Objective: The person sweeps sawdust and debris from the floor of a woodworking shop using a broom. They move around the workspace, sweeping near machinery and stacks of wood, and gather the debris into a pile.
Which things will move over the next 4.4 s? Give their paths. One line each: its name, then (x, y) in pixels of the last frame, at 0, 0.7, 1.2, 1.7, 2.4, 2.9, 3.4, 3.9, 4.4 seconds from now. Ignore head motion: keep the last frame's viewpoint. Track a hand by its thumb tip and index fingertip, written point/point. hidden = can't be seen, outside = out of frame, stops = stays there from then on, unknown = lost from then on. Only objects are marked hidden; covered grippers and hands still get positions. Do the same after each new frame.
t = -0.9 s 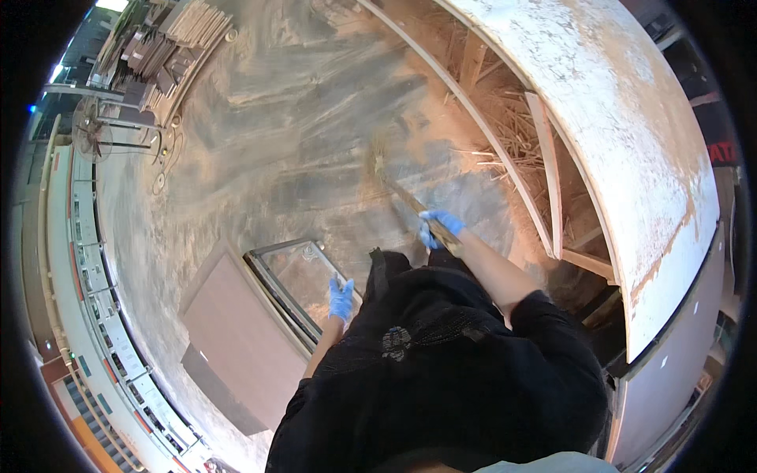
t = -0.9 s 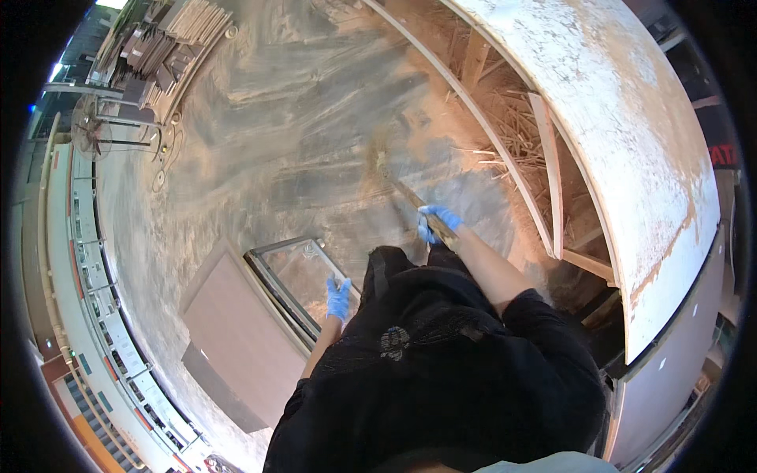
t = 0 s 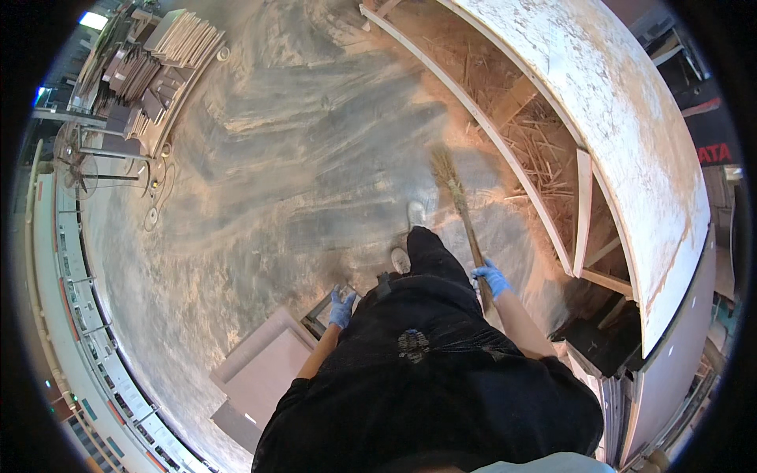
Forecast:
long straw broom: (465, 216) (436, 138) (394, 123) (411, 90) (394, 86) (335, 71) (294, 25) (335, 30) (354, 39)
left hand: (354, 299)/(342, 286) (315, 208)/(301, 204) (267, 156)/(261, 150) (234, 151)/(232, 144) (228, 124)/(227, 120) (214, 100)/(216, 96) (222, 92)/(223, 90) (236, 99)/(238, 103) (254, 80)/(254, 79)
right hand: (472, 270)/(481, 257) (444, 192)/(454, 181) (380, 185)/(378, 191) (386, 124)/(381, 130) (350, 120)/(353, 126) (275, 118)/(281, 121) (295, 44)/(293, 45) (305, 58)/(307, 60) (341, 59)/(339, 61)

